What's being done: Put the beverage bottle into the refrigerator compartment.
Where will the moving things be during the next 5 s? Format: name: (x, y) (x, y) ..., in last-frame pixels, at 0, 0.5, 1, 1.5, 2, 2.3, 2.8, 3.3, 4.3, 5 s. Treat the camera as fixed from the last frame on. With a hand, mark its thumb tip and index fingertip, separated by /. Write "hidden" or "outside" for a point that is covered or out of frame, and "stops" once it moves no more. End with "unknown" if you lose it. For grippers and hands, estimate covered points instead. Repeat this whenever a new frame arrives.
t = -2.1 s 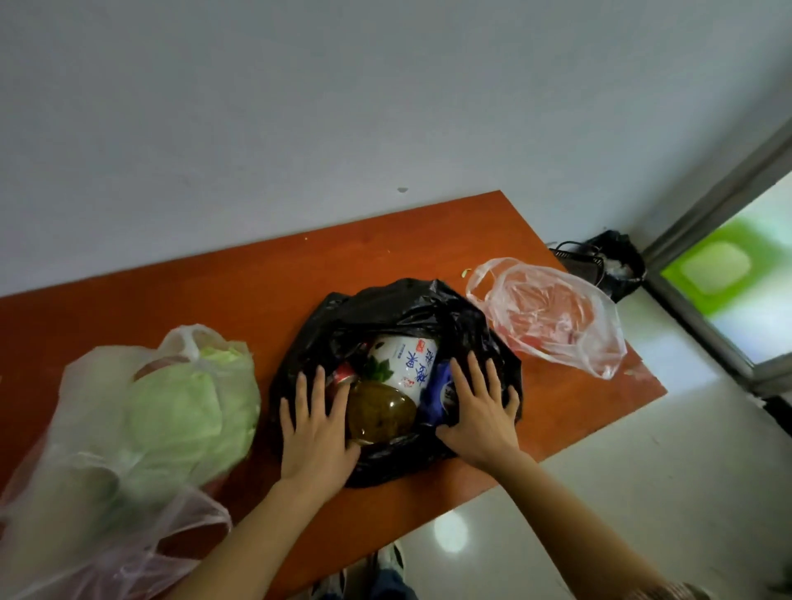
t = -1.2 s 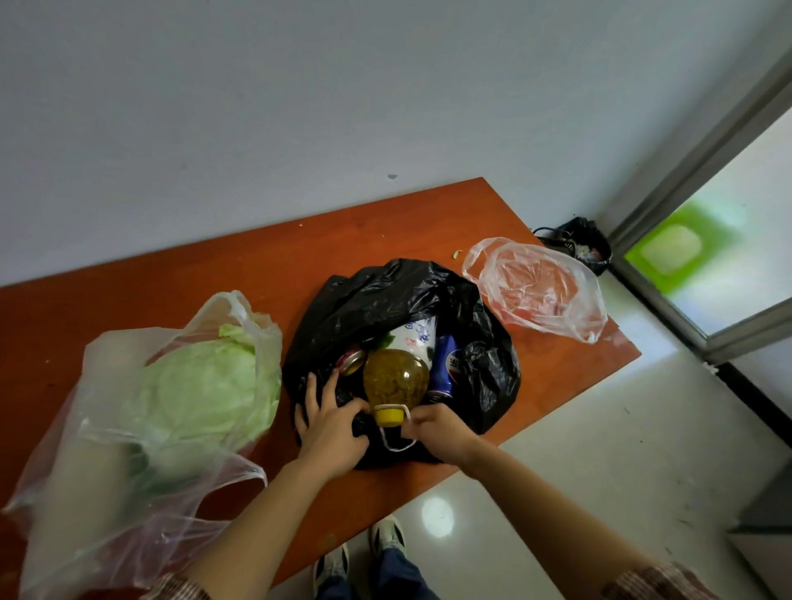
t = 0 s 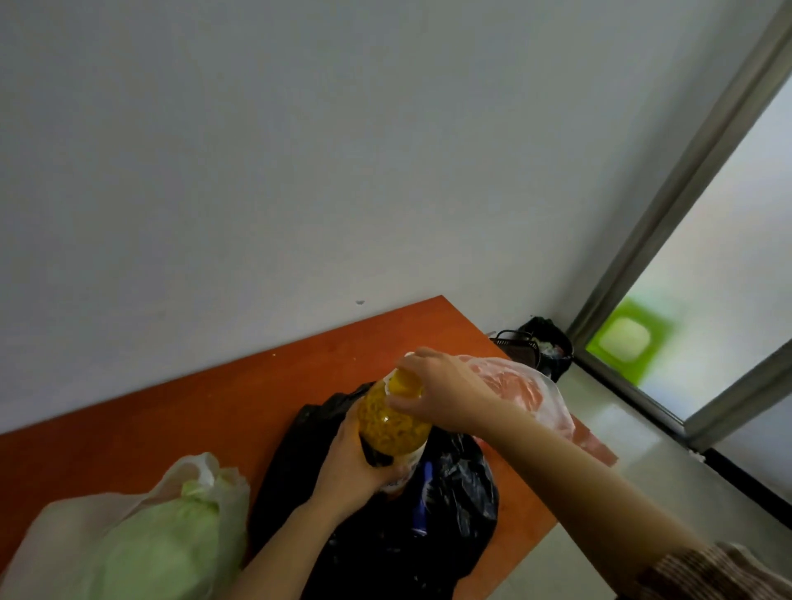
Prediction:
yellow juice bottle: (394, 423) (391, 423) (427, 456) (618, 569) hidden hidden hidden hidden hidden outside
left hand: (420, 464)/(376, 392) (413, 468)/(373, 403) (445, 502)/(412, 418) outside/(542, 466) unknown
right hand: (384, 393)/(392, 362) (386, 395)/(404, 375) (438, 458)/(446, 424) (653, 566)/(646, 504) unknown

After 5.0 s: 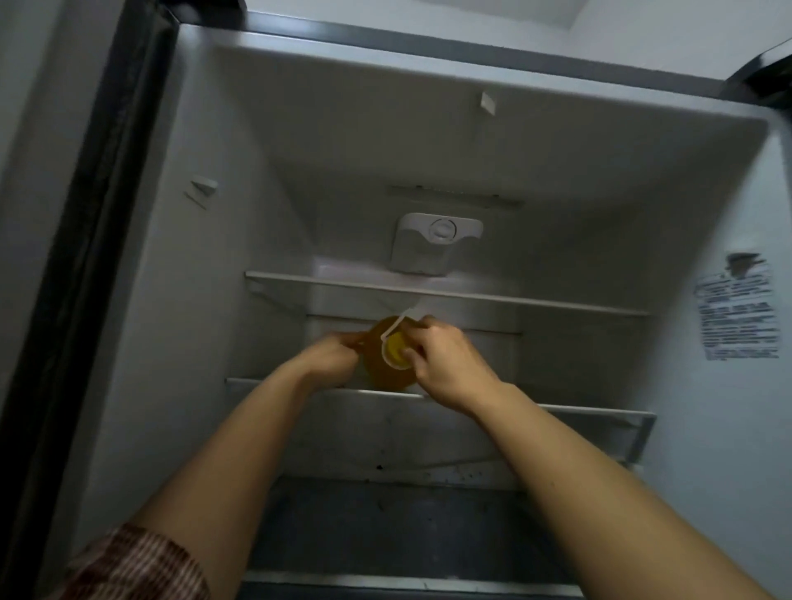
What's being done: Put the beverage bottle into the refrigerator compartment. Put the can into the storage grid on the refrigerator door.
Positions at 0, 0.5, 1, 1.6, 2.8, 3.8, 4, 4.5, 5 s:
yellow juice bottle: (392, 354) (397, 356) (426, 358) stops
left hand: (352, 354)/(381, 341) (354, 370)/(365, 354) unknown
right hand: (402, 346)/(400, 331) (407, 378)/(408, 363) outside unknown

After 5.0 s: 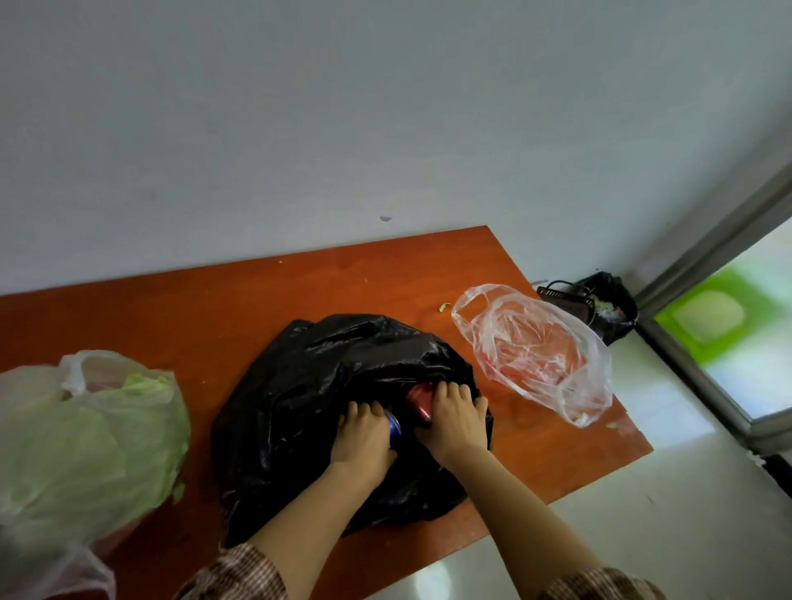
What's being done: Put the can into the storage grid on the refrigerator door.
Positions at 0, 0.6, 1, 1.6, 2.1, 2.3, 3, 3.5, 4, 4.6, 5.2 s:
blue Pepsi can: (389, 427) (360, 462) (377, 443) outside hidden hidden hidden hidden hidden hidden hidden
red Coca-Cola can: (423, 403) (404, 426) (470, 453) hidden hidden hidden hidden hidden hidden hidden hidden
left hand: (396, 444)/(373, 397) (374, 477)/(352, 403) (403, 473)/(374, 397) outside unknown
right hand: (414, 421)/(436, 386) (401, 455)/(422, 412) (449, 485)/(471, 415) unknown

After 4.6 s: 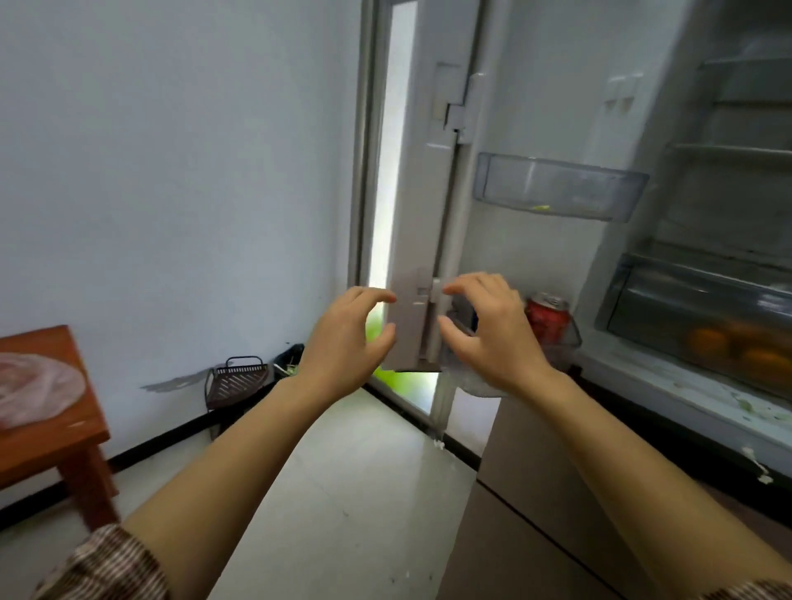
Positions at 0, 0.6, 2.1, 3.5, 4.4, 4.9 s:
left hand: (391, 324)/(395, 298) outside outside outside outside outside
right hand: (441, 317)/(444, 298) outside outside outside outside outside

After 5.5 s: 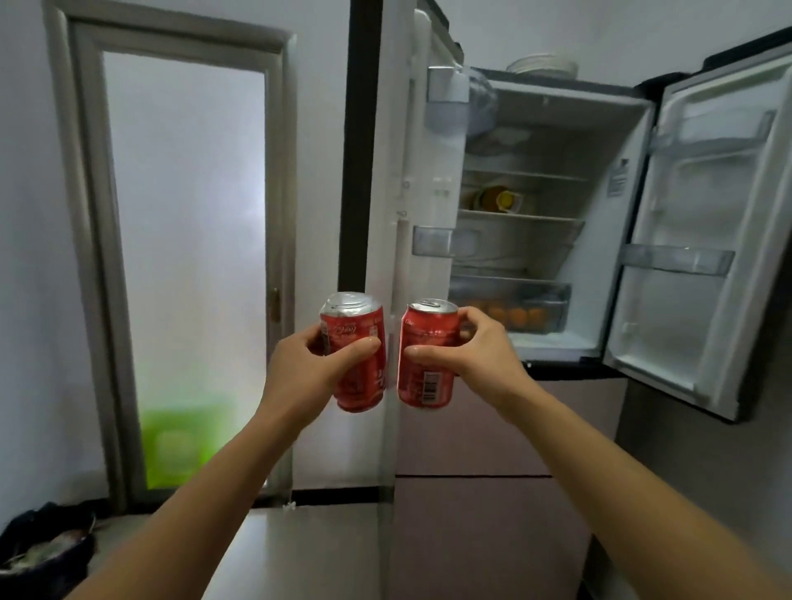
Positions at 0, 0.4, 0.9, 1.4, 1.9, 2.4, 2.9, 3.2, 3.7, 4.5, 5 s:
red Coca-Cola can: (354, 353) (434, 216) (459, 185) (441, 214) stops
red Coca-Cola can: (428, 354) (490, 216) (478, 189) (460, 220) stops
left hand: (374, 340)/(358, 320) (457, 210)/(442, 193) (486, 180)/(471, 172) (464, 204)/(437, 170) (464, 204)/(441, 187) (432, 200)/(414, 178) (103, 405)/(68, 381) outside unknown
right hand: (408, 351)/(434, 315) (479, 206)/(498, 191) (471, 181)/(475, 171) (456, 215)/(452, 211) (468, 213)/(459, 198) (459, 204)/(461, 190) (188, 403)/(174, 364) outside unknown

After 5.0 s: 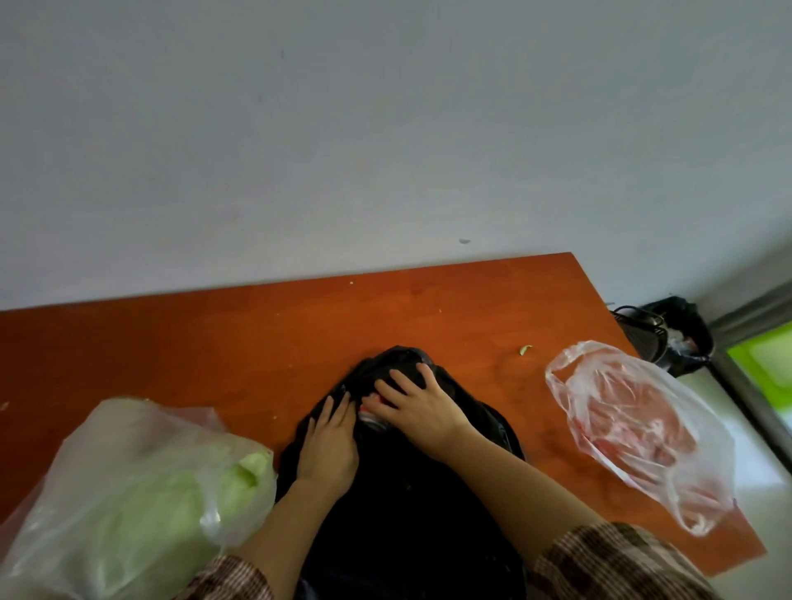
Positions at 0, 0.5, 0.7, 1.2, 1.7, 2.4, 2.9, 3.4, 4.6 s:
red Coca-Cola can: (376, 417) (392, 434) (417, 416) (673, 552) hidden hidden hidden hidden hidden
black plastic bag: (402, 485) (406, 497) (410, 509) (430, 551) (430, 551) hidden hidden hidden hidden
left hand: (348, 432)/(351, 390) (353, 438)/(354, 395) (355, 439)/(355, 397) (481, 444)/(493, 416) outside unknown
right hand: (398, 419)/(366, 389) (408, 455)/(380, 404) (399, 444)/(418, 382) (674, 586)/(695, 497) unknown

